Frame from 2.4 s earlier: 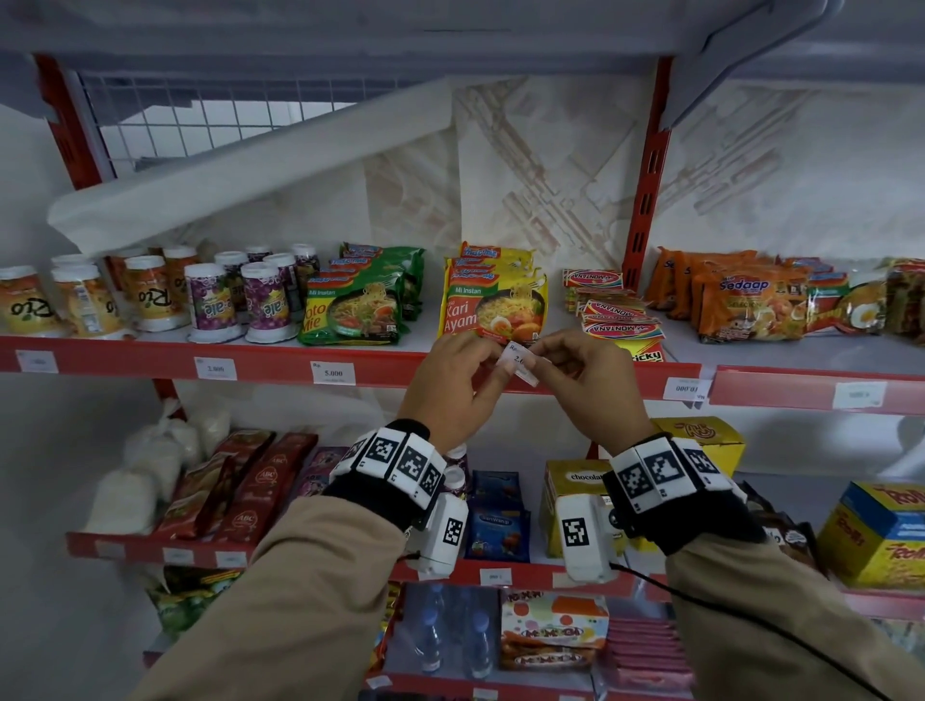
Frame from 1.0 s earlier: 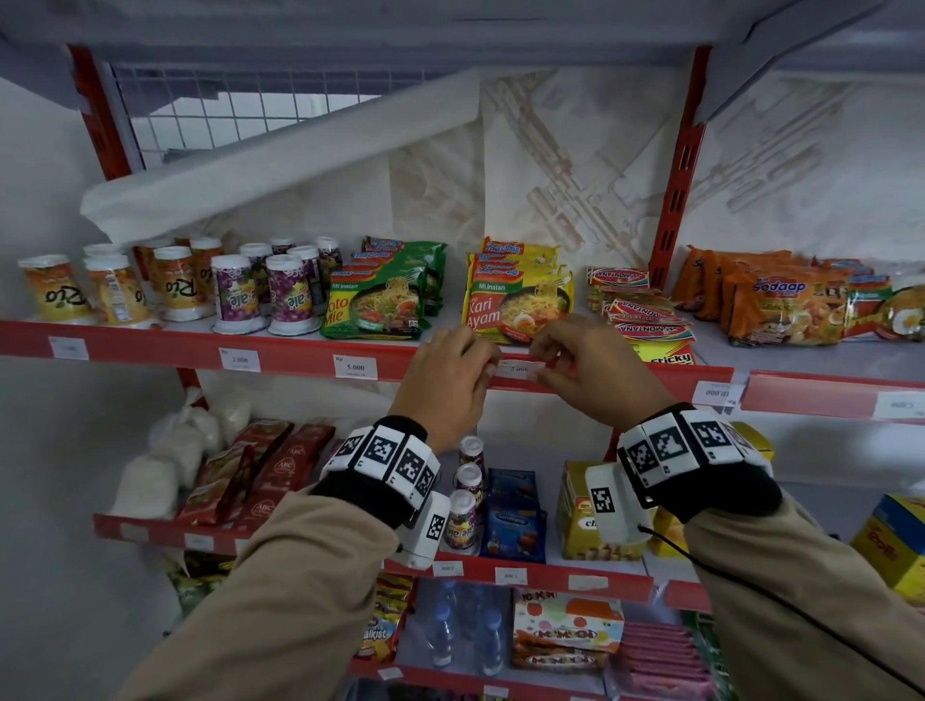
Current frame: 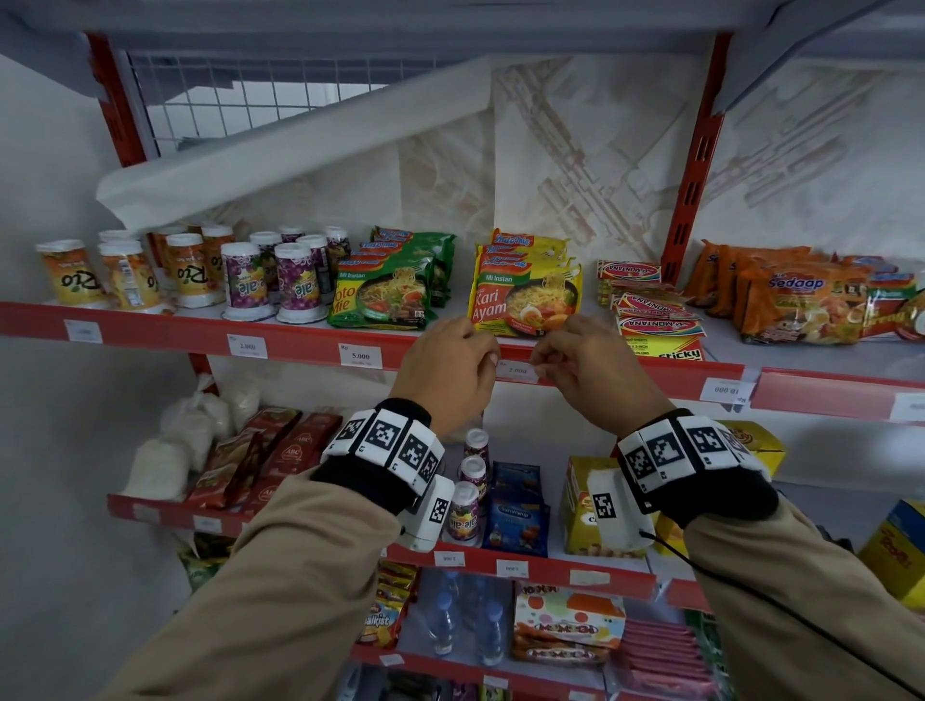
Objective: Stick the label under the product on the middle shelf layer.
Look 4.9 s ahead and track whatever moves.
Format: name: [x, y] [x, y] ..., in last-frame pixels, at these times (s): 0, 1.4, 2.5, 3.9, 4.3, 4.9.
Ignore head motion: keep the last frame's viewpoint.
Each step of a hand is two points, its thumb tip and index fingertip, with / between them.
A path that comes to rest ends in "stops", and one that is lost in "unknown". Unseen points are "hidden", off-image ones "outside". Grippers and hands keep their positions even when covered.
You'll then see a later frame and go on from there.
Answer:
white price label: [726, 390] hidden [744, 390] [717, 347] [690, 370] [683, 384]
left hand: [489, 355]/[489, 356] [586, 373]/[584, 348] [685, 385]/[685, 370] [671, 383]/[662, 352] [665, 377]/[660, 360] [661, 376]/[650, 366]
right hand: [537, 367]/[533, 363] [658, 391]/[685, 377] [771, 385]/[731, 366] [734, 336]/[722, 332] [708, 359]/[697, 355] [701, 386]/[704, 379]

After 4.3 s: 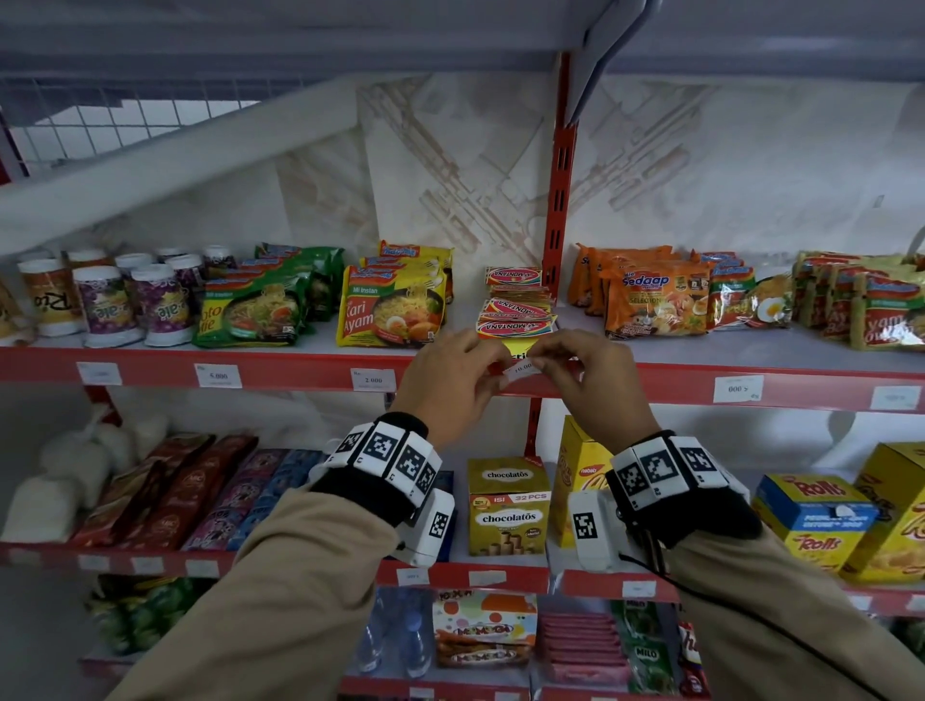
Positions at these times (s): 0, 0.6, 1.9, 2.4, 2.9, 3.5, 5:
left hand: [505, 377]/[504, 361] [502, 377]/[498, 367] [490, 377]/[487, 372] [554, 402]/[548, 366] [644, 430]/[592, 360] [612, 416]/[596, 375] [717, 412]/[707, 378]
right hand: [541, 357]/[532, 354] [538, 383]/[543, 376] [575, 383]/[557, 365] [623, 415]/[616, 401] [681, 417]/[676, 402] [664, 409]/[653, 373] [736, 388]/[732, 378]

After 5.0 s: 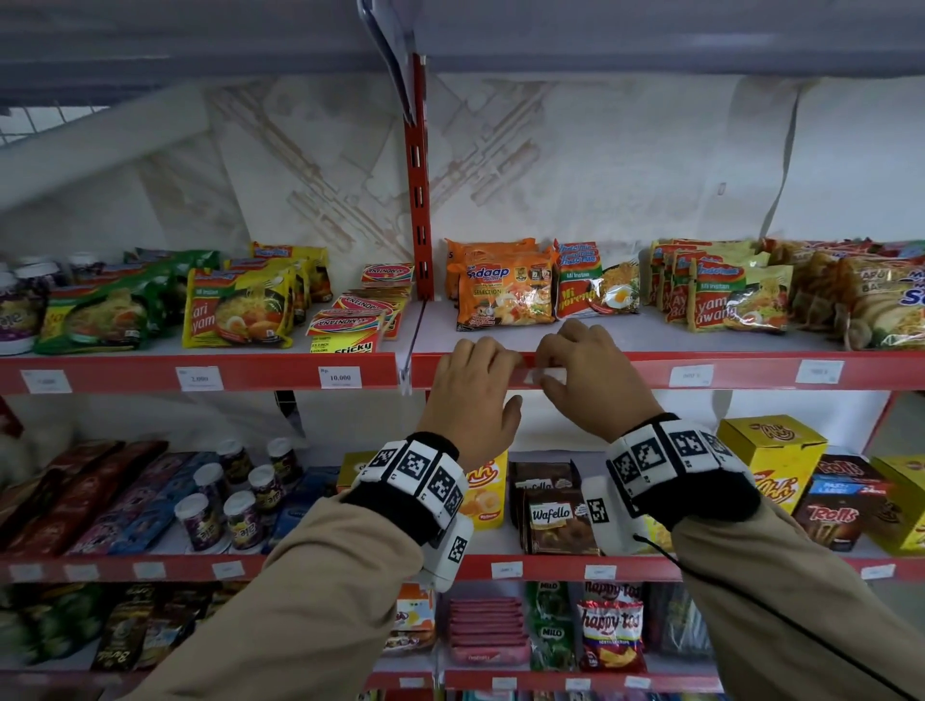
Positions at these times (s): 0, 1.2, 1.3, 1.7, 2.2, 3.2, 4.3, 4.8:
white price label: [546, 376] [532, 346] [528, 348] [517, 367] [518, 378] stops
left hand: [516, 397]/[511, 365] [501, 371]/[497, 356] [492, 376]/[490, 362] [506, 379]/[497, 359] [500, 370]/[496, 367] [485, 365]/[489, 359] [656, 392]/[654, 350] [659, 391]/[653, 362]
right hand: [537, 373]/[538, 364] [549, 336]/[544, 336] [545, 337]/[539, 338] [533, 355]/[527, 355] [535, 366]/[534, 363] [546, 370]/[543, 364] [703, 383]/[698, 365] [694, 376]/[687, 365]

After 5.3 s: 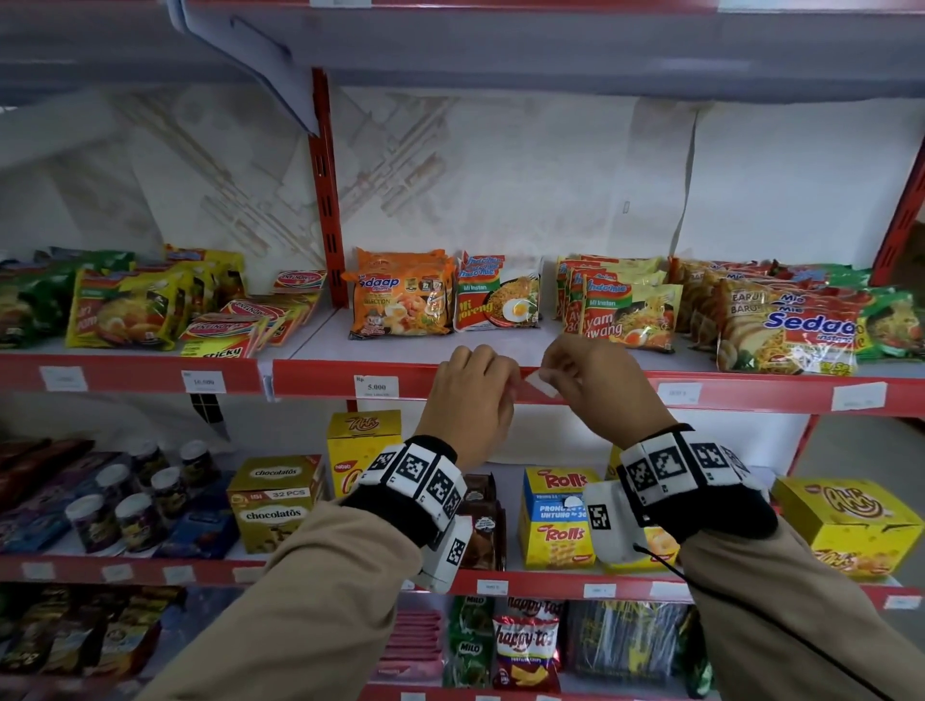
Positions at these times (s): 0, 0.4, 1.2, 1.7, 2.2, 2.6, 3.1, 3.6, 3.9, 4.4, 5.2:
white price label: [542, 383] [532, 361] [518, 361] [504, 386] stops
left hand: [507, 387]/[511, 381] [519, 369]/[508, 357] [493, 381]/[488, 359] [486, 376]/[483, 376] [486, 377]/[482, 376] [484, 377]/[482, 377] [485, 376]/[480, 375] [503, 387]/[504, 380] [590, 398]/[597, 362] [608, 410]/[642, 377] [648, 401]/[650, 384]
right hand: [546, 368]/[546, 363] [533, 372]/[536, 353] [541, 354]/[534, 354] [526, 381]/[521, 377] [530, 379]/[518, 378] [530, 380]/[519, 378] [537, 383]/[522, 376] [600, 392]/[586, 372] [659, 404]/[662, 380] [692, 406]/[696, 388] [690, 377]/[684, 379]

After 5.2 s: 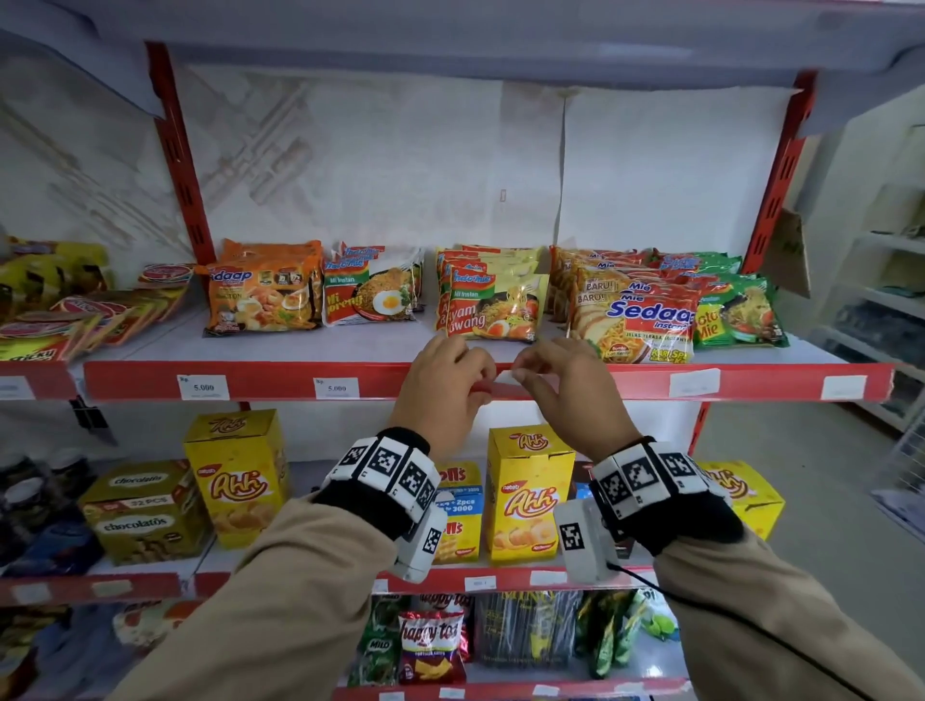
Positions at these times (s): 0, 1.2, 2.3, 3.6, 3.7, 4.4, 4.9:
white price label: [510, 379] [505, 359] [493, 385] stops
left hand: [487, 394]/[487, 377] [490, 390]/[478, 359] [478, 376]/[476, 375] [470, 374]/[468, 374] [467, 373]/[465, 375] [615, 399]/[613, 359] [634, 385]/[640, 367]
right hand: [520, 369]/[518, 370] [524, 354]/[517, 352] [511, 383]/[512, 376] [550, 390]/[540, 379] [560, 394]/[552, 376] [660, 392]/[679, 374] [680, 392]/[696, 375]

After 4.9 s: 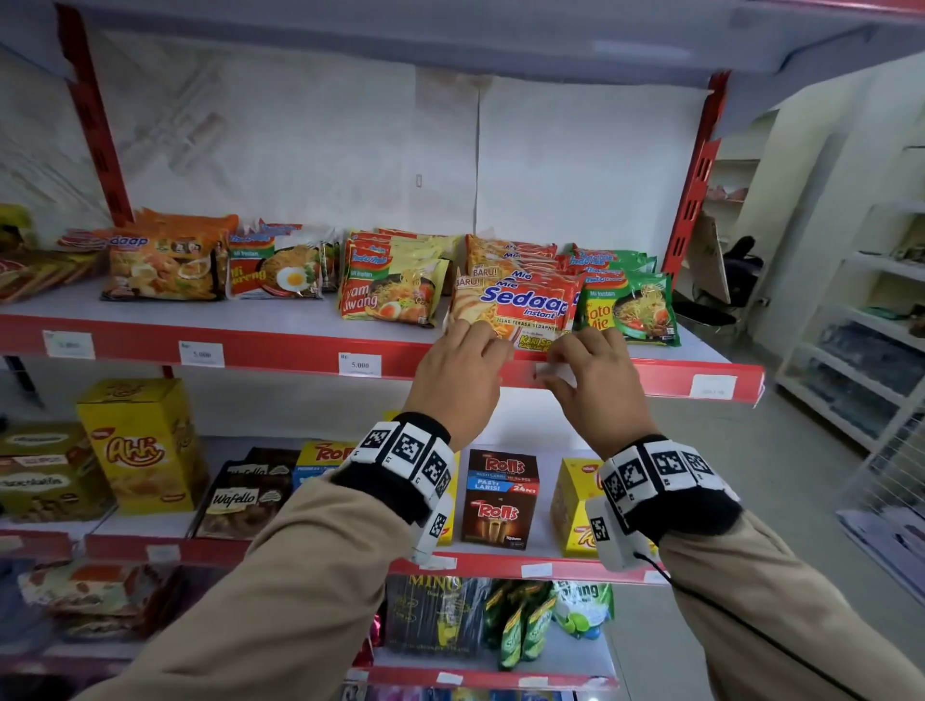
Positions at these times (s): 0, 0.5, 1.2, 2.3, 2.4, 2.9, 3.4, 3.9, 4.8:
white price label: [552, 373] [558, 373] [560, 365] [514, 352] [519, 354] [524, 350] [527, 353] [527, 362] [520, 377]
left hand: [491, 369]/[502, 352] [490, 371]/[504, 358] [495, 374]/[509, 362] [506, 351]/[492, 355] [509, 356]/[492, 359] [503, 359]/[497, 343] [494, 359]/[492, 351] stops
right hand: [546, 380]/[559, 363] [550, 378]/[557, 367] [554, 354]/[560, 351] [535, 348]/[534, 337] [532, 351]/[527, 346] [540, 349]/[535, 344] [543, 350]/[538, 338] [543, 366]/[541, 361] [545, 379]/[541, 370]

